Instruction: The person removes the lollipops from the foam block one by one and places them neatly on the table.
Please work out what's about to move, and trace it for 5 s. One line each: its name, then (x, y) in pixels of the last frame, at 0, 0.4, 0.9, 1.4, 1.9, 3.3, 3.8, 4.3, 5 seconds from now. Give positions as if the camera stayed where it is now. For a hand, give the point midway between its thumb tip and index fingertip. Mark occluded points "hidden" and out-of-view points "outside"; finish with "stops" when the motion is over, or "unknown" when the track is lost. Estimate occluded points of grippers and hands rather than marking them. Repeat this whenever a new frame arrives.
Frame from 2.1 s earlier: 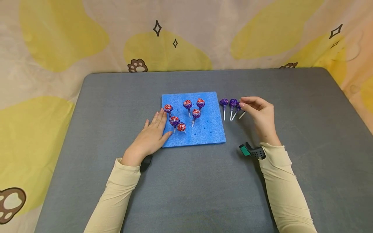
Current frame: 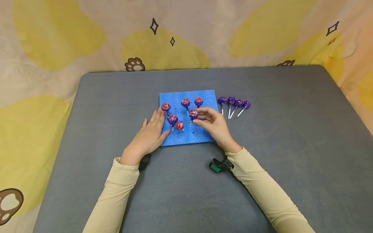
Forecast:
purple wrapped lollipop: (193, 116) (194, 117) (198, 115) (202, 113) (206, 111) (247, 101) (251, 105) (247, 108) (253, 108)
right hand: (193, 116) (193, 116) (197, 115) (202, 112) (207, 110) (249, 98) (253, 103) (248, 106) (254, 105)

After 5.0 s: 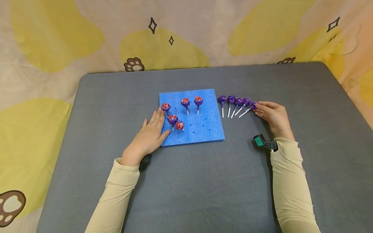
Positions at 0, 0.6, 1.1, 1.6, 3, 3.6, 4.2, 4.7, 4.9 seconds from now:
right hand: (254, 104) (253, 105) (253, 105) (252, 106) (234, 95) (204, 99) (197, 101) (199, 100) (202, 98)

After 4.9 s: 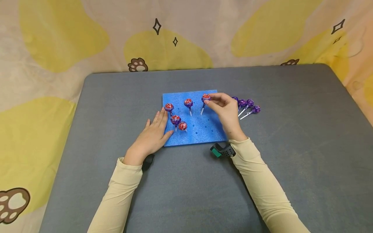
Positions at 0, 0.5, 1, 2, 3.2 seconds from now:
purple wrapped lollipop: (205, 100) (215, 99) (223, 103) (239, 104) (263, 113)
right hand: (205, 98) (216, 96) (225, 99) (241, 101) (265, 113)

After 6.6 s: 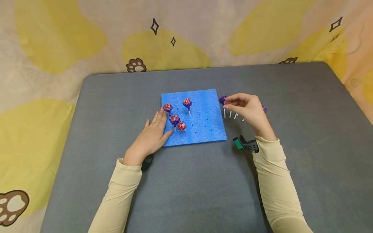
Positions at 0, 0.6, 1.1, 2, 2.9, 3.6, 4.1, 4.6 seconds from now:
purple wrapped lollipop: (182, 127) (182, 127) (182, 127) (186, 123) (206, 121) (221, 122) (243, 114) (263, 111)
right hand: (223, 104) (194, 119) (179, 127) (182, 123) (206, 120) (223, 120) (244, 113) (266, 110)

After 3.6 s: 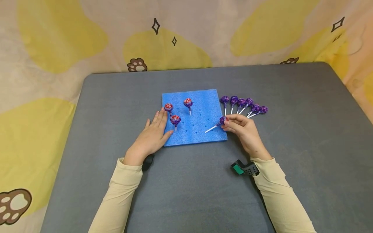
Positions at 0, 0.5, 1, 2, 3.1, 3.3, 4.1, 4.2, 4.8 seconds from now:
purple wrapped lollipop: (221, 122) (244, 114) (264, 112) (267, 117) stops
right hand: (223, 120) (245, 113) (267, 111) (268, 116) (274, 113) (273, 113) (234, 109) (225, 108) (197, 107)

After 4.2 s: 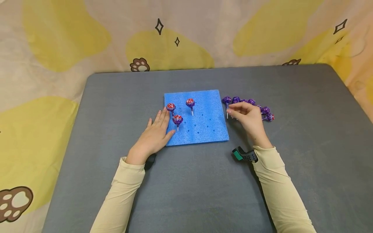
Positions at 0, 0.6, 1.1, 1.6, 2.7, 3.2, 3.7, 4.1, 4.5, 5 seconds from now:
purple wrapped lollipop: (191, 104) (191, 104) (190, 104) (191, 104) (207, 98) (214, 102) (229, 108) (244, 110) (262, 111) (279, 115)
right hand: (227, 109) (199, 108) (189, 110) (190, 109) (199, 103) (206, 108) (221, 114) (235, 116) (253, 116) (268, 117)

